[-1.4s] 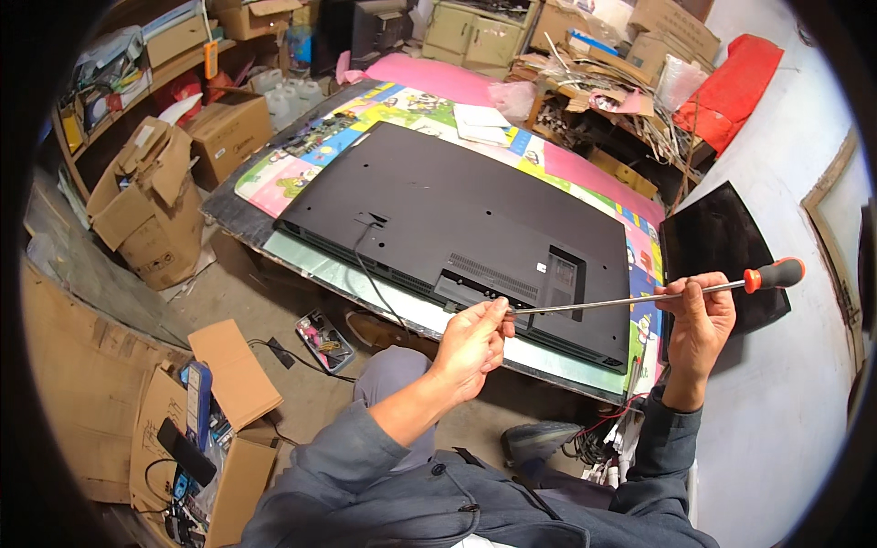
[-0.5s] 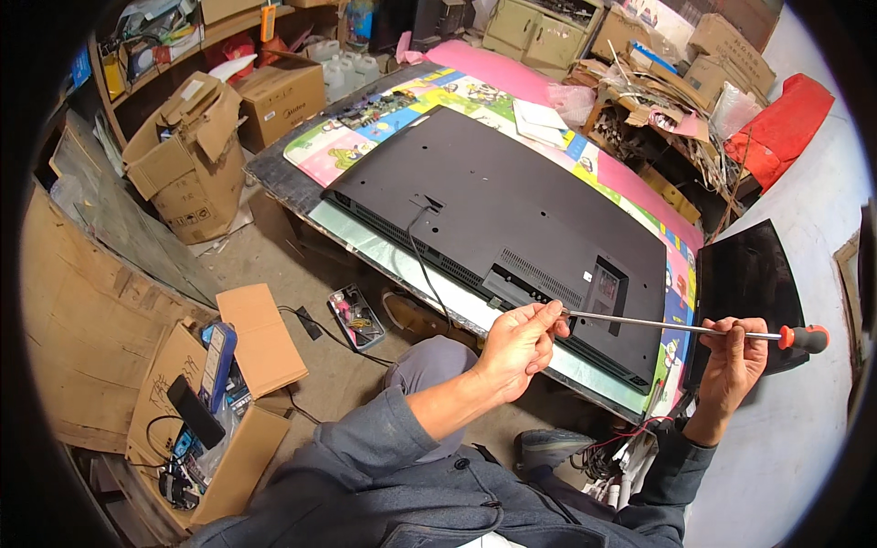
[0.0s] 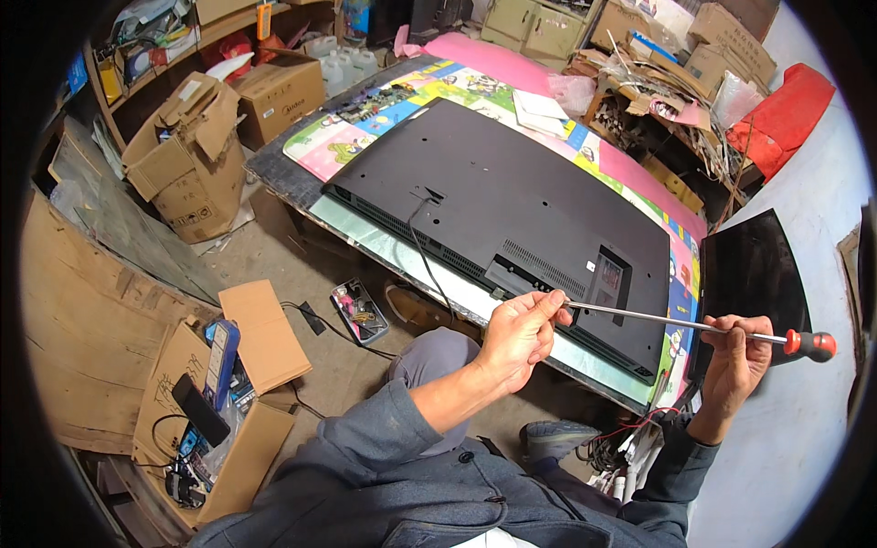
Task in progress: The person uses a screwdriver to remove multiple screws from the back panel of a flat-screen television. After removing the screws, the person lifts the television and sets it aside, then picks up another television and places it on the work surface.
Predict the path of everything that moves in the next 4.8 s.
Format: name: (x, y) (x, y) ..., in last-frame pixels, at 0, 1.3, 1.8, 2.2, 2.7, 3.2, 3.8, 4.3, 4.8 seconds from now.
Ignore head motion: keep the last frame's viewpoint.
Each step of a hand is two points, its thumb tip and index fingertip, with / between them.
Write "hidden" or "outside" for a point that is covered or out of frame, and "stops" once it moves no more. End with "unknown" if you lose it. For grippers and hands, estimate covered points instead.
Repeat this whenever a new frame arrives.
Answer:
long screwdriver with red and black handle: (765, 338) (735, 297) (735, 302) (742, 300) (746, 305) (742, 302) (743, 304) (744, 308) (776, 299)
left hand: (552, 292)/(562, 307) (530, 302)/(541, 292) (538, 306)/(547, 296) (541, 302)/(546, 300) (556, 307)/(557, 314) (565, 307)/(569, 317) (571, 308)/(575, 312) (568, 306)/(575, 309) (532, 277)/(542, 297)
right hand: (738, 328)/(740, 325) (718, 303)/(721, 306) (719, 308)/(721, 310) (720, 306)/(721, 300) (721, 309)/(724, 300) (724, 299)/(725, 297) (723, 299)/(720, 305) (726, 306)/(724, 311) (755, 287)/(749, 283)

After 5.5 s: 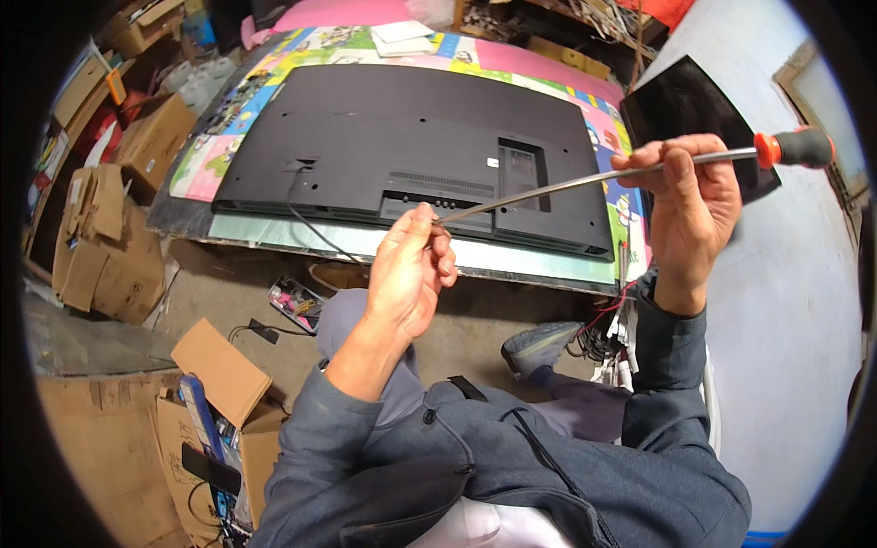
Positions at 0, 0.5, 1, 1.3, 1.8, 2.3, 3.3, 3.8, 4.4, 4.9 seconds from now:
long screwdriver with red and black handle: (719, 156) (741, 166) (768, 214) (734, 200) (691, 210) (701, 216) (692, 199) (698, 203) (699, 212) (703, 211)
left hand: (417, 206)/(430, 226) (429, 212)/(438, 228) (438, 202)/(482, 229) (418, 211)/(460, 231) (329, 229)/(344, 229) (336, 242)/(350, 244) (315, 238)/(326, 237) (335, 245)/(348, 246) stops
right hand: (681, 152)/(667, 147) (690, 165)/(679, 159) (707, 204)/(704, 196) (709, 198)/(708, 199) (671, 216)/(676, 219) (676, 219)/(676, 223) (668, 210)/(670, 212) (674, 213)/(672, 214) (670, 213)/(672, 218) (673, 221)/(672, 224)

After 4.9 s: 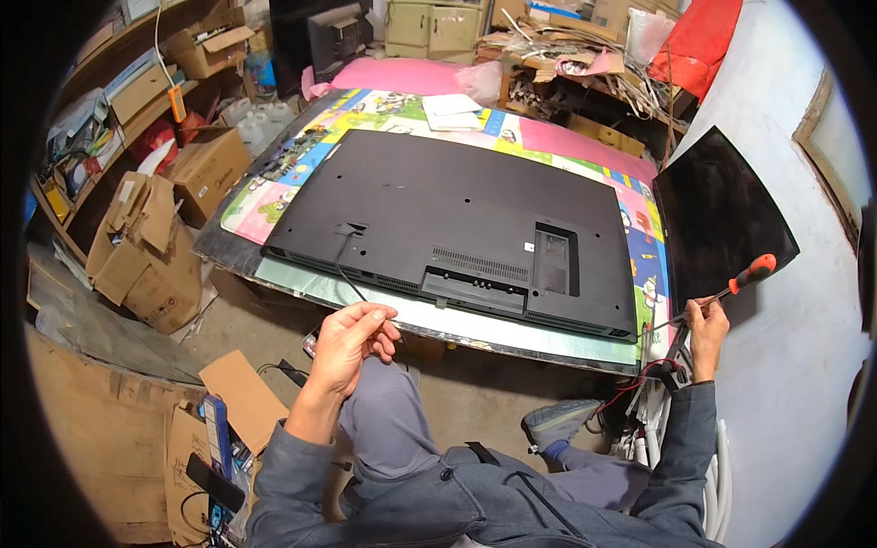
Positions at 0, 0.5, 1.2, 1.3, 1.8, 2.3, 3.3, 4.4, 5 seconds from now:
long screwdriver with red and black handle: (724, 292) (723, 290) (586, 371) (561, 389) (502, 407) (500, 412) (366, 350) (342, 385) (362, 338)
left hand: (378, 312)/(392, 314) (374, 313)/(388, 316) (373, 337)/(396, 352) (375, 342)/(397, 355) (414, 350)/(429, 358) (395, 351)/(394, 342) (334, 353)/(336, 340) (326, 403)/(326, 396) (357, 348)/(356, 341)
right hand: (694, 303)/(694, 307) (693, 304)/(694, 305) (601, 393)/(596, 391) (576, 407)/(575, 404) (515, 415)/(519, 413) (503, 415)/(507, 415) (422, 353)/(419, 348) (596, 454)/(597, 450) (592, 455)/(594, 450)

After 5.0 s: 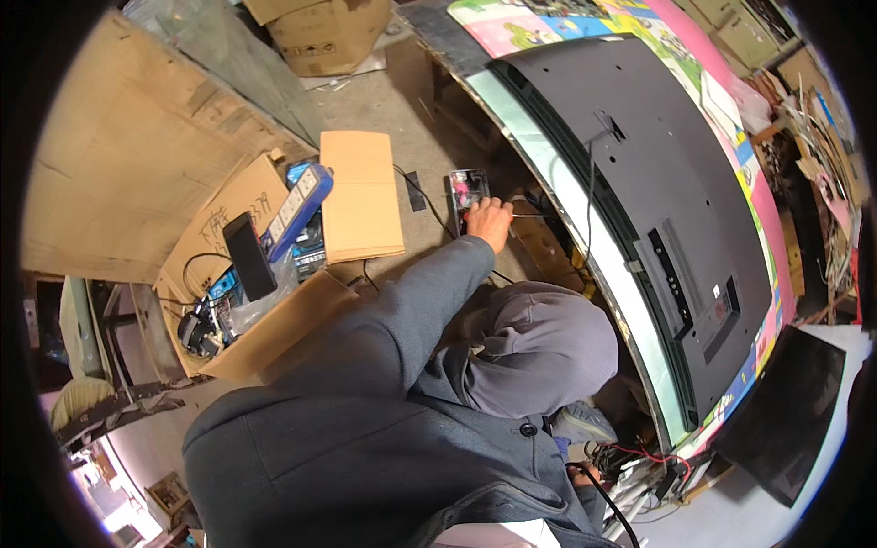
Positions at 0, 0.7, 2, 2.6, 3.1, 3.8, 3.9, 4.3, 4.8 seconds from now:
long screwdriver with red and black handle: (513, 215) (498, 261) stops
black power cord: (441, 219) (454, 244) (483, 146) (769, 205) (752, 261) (664, 317) (666, 295) (629, 274) (594, 312)
left hand: (501, 220)/(505, 213) (419, 194)/(388, 186) (501, 171)/(499, 150) (700, 334)/(731, 308) (822, 161)/(820, 127) (624, 367)/(610, 361) (629, 367)/(620, 361) (618, 303)/(597, 304) (525, 99)/(525, 103)
right hand: (569, 468)/(573, 466) (568, 463)/(571, 459) (569, 449)/(570, 446) (666, 338)/(719, 299) (659, 339)/(649, 354) (702, 419)/(694, 422) (703, 413)/(697, 417) stops

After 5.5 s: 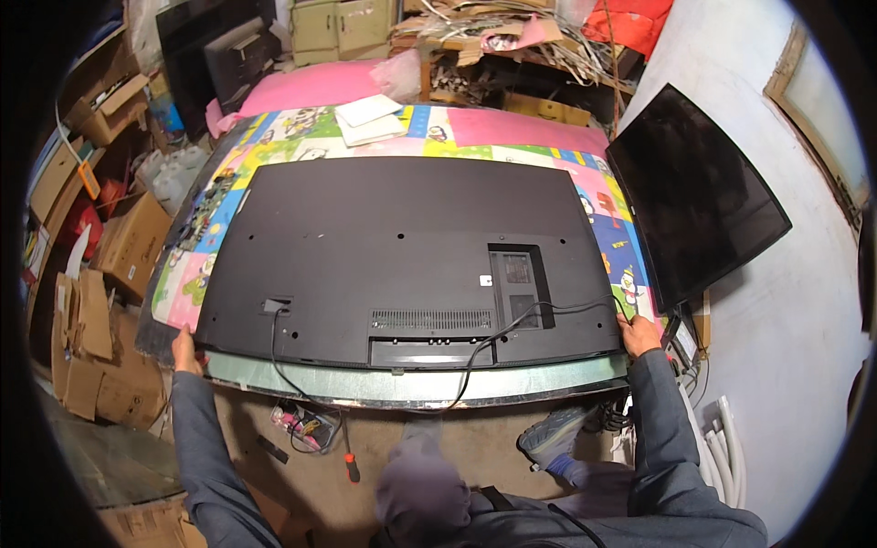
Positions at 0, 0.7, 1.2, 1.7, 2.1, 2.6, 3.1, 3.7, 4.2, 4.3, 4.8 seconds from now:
black flat-screen television: (400, 263) (405, 266) (405, 264) (400, 248) (390, 220) (390, 214) (414, 198) (400, 169) (430, 162) (436, 165) (445, 162)
black power cord: (463, 388) (485, 419) (512, 431) (471, 453) (414, 378) (391, 361) (379, 331) (410, 278) (409, 241) (413, 245) (421, 247)
left hand: (186, 323)/(194, 331) (189, 305)/(203, 325) (181, 304)/(195, 308) (154, 287)/(166, 289) (139, 208)/(152, 213) (158, 191)/(169, 197) (184, 221)/(193, 223) (182, 176)/(193, 176) (232, 144)/(237, 149) (238, 148)/(242, 153) (244, 174)/(250, 173)
right hand: (619, 314)/(629, 328) (627, 321)/(635, 340) (637, 299)/(630, 324) (638, 292)/(634, 321) (625, 290)/(607, 310) (624, 293)/(612, 296) (650, 230)/(634, 242) (634, 219)/(622, 225) (632, 224)/(617, 233) (634, 225)/(618, 234) (632, 210)/(621, 214)

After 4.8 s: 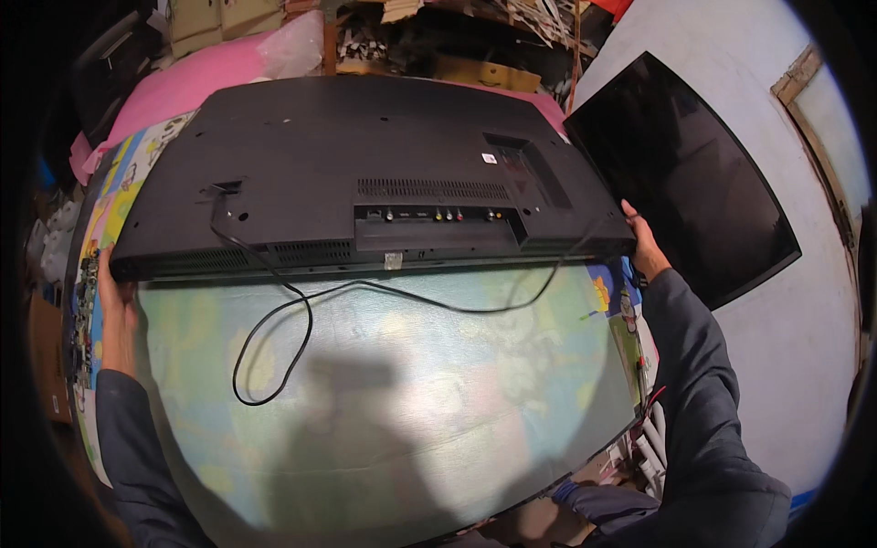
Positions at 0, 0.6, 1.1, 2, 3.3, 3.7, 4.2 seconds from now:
black flat-screen television: (373, 164) (373, 164) (370, 156) (326, 160) stops
black power cord: (356, 284) (360, 279) (358, 259) (356, 231) stops
thin dark strip: hidden hidden hidden hidden hidden (72, 295) (42, 326)
left hand: (106, 249)/(116, 241) (114, 248)/(122, 243) (117, 233)/(127, 243) (157, 297)/(141, 285) (78, 358)/(65, 333) (76, 355)/(75, 352) unknown
right hand: (621, 204)/(604, 208) (614, 193)/(602, 211) (616, 182)/(603, 198) (488, 107)/(496, 104) (560, 218)/(523, 176) (568, 221)/(538, 182) (566, 210)/(548, 171)

